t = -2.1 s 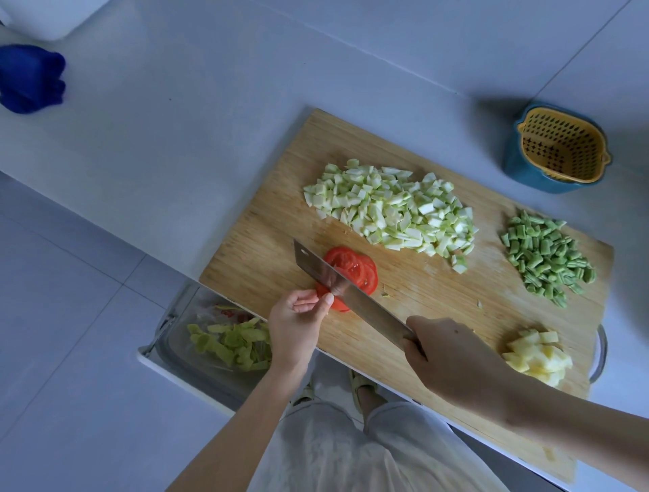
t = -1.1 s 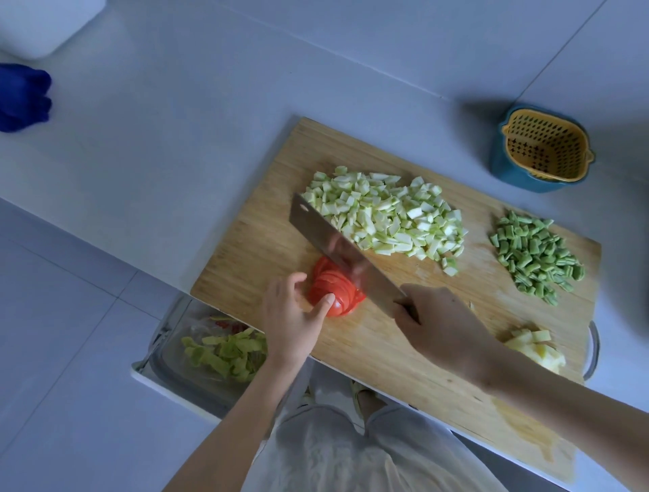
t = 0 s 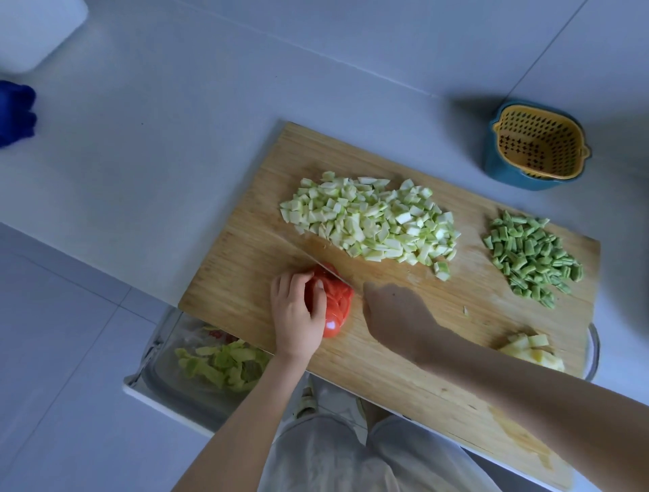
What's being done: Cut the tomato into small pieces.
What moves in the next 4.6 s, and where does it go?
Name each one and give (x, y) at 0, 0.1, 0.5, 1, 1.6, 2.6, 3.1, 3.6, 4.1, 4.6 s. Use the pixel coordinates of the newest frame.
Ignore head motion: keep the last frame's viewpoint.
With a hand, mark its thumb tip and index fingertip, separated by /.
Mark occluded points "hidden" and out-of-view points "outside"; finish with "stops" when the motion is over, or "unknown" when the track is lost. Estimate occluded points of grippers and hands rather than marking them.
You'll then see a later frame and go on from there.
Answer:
steel cleaver with wooden handle: (343, 281) (345, 270) (362, 291) (363, 297) (368, 304) (338, 278) (348, 294) (344, 275) (324, 274) (343, 292)
sliced red tomato: (328, 300) (328, 301) (330, 300) (330, 301) (329, 304) (317, 289) (324, 291) (319, 286) (320, 288) (320, 281)
left hand: (316, 281)/(315, 281) (316, 281)/(314, 280) (316, 282)/(314, 280) (317, 284)/(311, 280) (315, 283)/(309, 283) (310, 282)/(309, 289) (311, 283)/(298, 270) (312, 284)/(302, 274) (312, 285)/(305, 277) (302, 285)/(305, 287)
right hand: (374, 294)/(370, 305) (366, 282)/(364, 296) (395, 305)/(406, 326) (397, 315)/(408, 338) (401, 320)/(414, 344) (356, 287)/(361, 306) (377, 312)/(385, 330) (366, 291)/(374, 312) (351, 288)/(351, 304) (376, 306)/(382, 323)

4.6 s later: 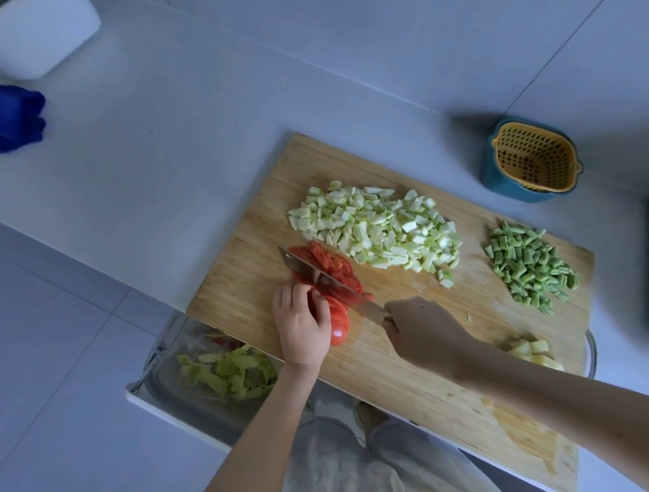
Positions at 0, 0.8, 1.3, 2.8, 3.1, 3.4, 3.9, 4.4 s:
steel cleaver with wooden handle: (353, 297) (351, 302) (353, 293) (350, 304) (347, 324) (320, 302) (336, 326) (343, 325)
sliced red tomato: (329, 287) (327, 288) (325, 302) (329, 302) (329, 293) stops
left hand: (311, 291)/(314, 293) (306, 295)/(310, 303) (304, 299)/(310, 304) (300, 305)/(300, 311) (308, 314)/(308, 327) (308, 320)/(309, 328) (305, 320)/(307, 330) (304, 326)/(304, 339)
right hand: (385, 311)/(391, 328) (386, 316)/(390, 334) (376, 316)/(381, 336) (374, 330)/(381, 352) (386, 338)/(393, 355) (354, 320)/(355, 331) (377, 347)/(375, 357) (378, 350)/(387, 370)

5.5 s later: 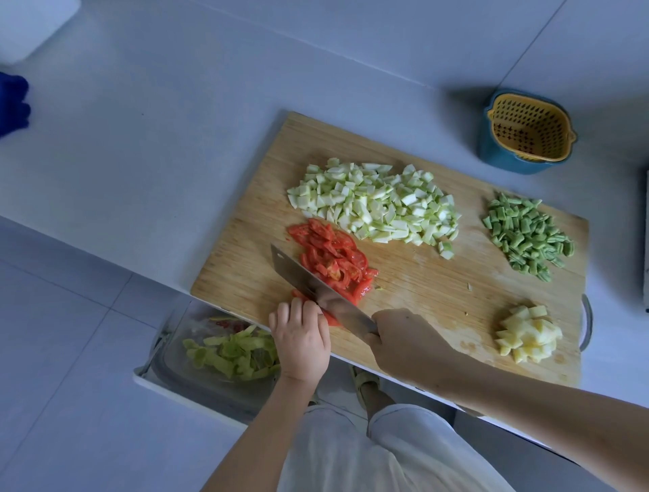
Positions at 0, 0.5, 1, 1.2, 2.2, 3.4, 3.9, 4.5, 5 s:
steel cleaver with wooden handle: (339, 306) (342, 271) (346, 315) (332, 307) (385, 256) (386, 308) (440, 317) (415, 287) (389, 301)
sliced red tomato: (333, 266) (335, 283) (333, 268) (333, 268) (333, 268) (350, 253) (332, 271) (333, 273) (327, 288)
left hand: (308, 308)/(309, 317) (309, 301)/(310, 315) (273, 309)/(280, 319) (275, 308)/(281, 321) (311, 256)/(307, 258) (379, 264)/(358, 230) (298, 218)/(312, 212) (304, 228)/(329, 215) (292, 250)/(314, 239)
right hand: (376, 330)/(385, 344) (366, 300)/(370, 321) (376, 312)/(381, 320) (372, 303)/(373, 307) (385, 291)/(389, 304) (433, 350)/(427, 335) (459, 357)/(476, 351) (435, 324)/(446, 322) (416, 334)/(425, 332)

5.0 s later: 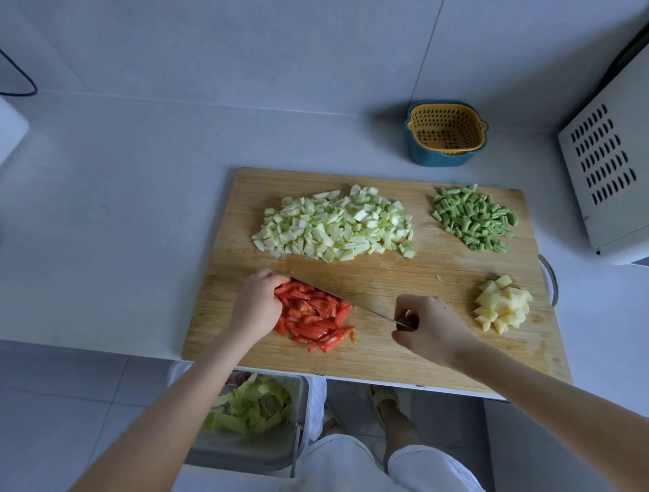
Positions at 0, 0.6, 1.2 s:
steel cleaver with wooden handle: (365, 309) (434, 312) (445, 324)
left hand: (268, 289)/(286, 273) (279, 264)/(297, 256) (323, 261)/(333, 256)
right hand: (398, 334)/(403, 329) (467, 354)/(476, 342) (475, 374)/(487, 365)

